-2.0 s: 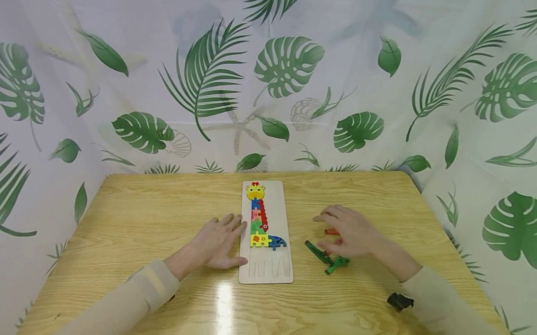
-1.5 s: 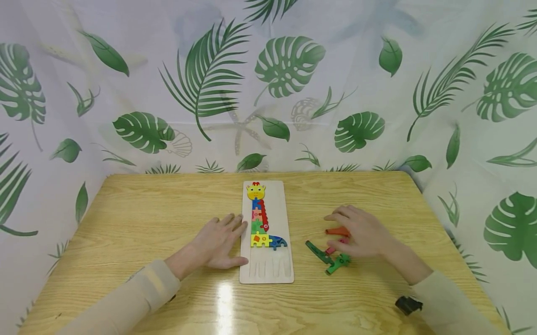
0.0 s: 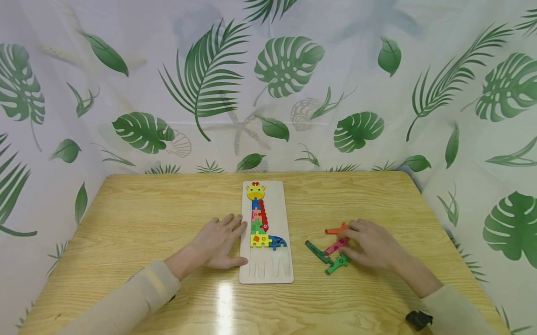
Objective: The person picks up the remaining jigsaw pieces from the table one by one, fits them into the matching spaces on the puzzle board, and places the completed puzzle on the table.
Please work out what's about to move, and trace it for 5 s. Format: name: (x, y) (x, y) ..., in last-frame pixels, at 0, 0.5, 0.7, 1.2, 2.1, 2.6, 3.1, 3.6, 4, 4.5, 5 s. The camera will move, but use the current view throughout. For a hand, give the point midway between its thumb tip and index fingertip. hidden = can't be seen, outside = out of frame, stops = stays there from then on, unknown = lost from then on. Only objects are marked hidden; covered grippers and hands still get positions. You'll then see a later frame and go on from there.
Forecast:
pink giraffe leg puzzle piece: (337, 246) (337, 246) (339, 247) (350, 245) (361, 241) (362, 241) (362, 241) (361, 241) (362, 241) (359, 240) (352, 240)
right hand: (341, 239) (344, 239) (346, 239) (355, 238) (364, 232) (360, 235) (363, 235) (361, 236) (361, 236) (359, 234) (352, 235)

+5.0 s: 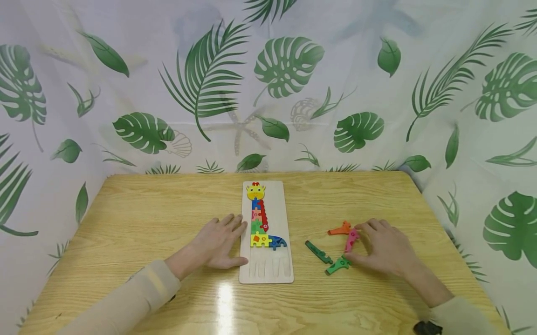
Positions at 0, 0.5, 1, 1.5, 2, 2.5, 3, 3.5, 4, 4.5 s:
pink giraffe leg puzzle piece: (352, 240) (341, 240) (330, 240) (321, 243) (312, 245) (297, 248) (288, 252) (278, 254) (269, 256) (263, 255)
right hand: (352, 235) (343, 235) (332, 237) (323, 239) (316, 239) (302, 244) (294, 246) (284, 248) (276, 249) (271, 248)

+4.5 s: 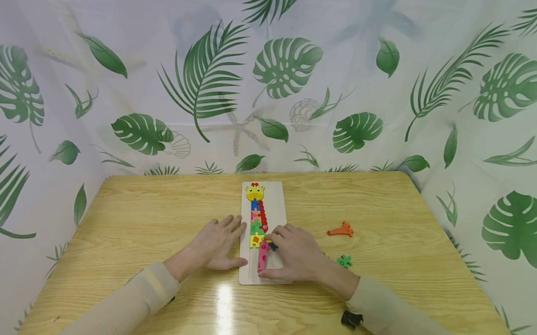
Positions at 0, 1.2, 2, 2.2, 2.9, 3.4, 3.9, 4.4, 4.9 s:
pink giraffe leg puzzle piece: (263, 256) (256, 260) stops
right hand: (271, 249) (263, 252) (262, 252) (262, 252) (262, 251) (269, 250) (281, 249) (291, 247) (300, 244)

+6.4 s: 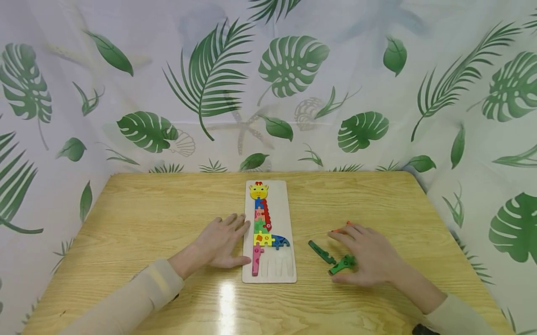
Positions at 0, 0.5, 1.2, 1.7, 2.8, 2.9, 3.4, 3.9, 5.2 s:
right hand: (332, 247) (338, 251) (341, 255) (345, 256) (351, 255) (351, 254) (352, 252) (349, 251) (347, 255)

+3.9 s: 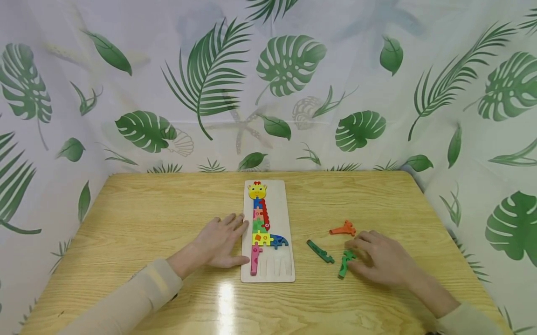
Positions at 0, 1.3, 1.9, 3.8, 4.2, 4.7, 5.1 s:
light green giraffe leg puzzle piece: (345, 263) (348, 260) (347, 260) (324, 256) (317, 255) (310, 256) (301, 257)
right hand: (347, 249) (346, 253) (346, 253) (323, 249) (318, 248) (311, 249) (304, 250)

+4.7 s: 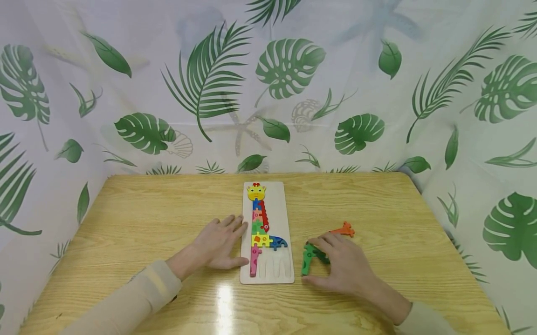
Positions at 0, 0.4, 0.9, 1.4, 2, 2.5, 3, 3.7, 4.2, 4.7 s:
light green giraffe leg puzzle piece: (308, 259) (300, 260) (293, 263) (283, 265) (273, 262) (268, 261) stops
right hand: (310, 252) (303, 253) (297, 255) (287, 257) (278, 253) (274, 252) stops

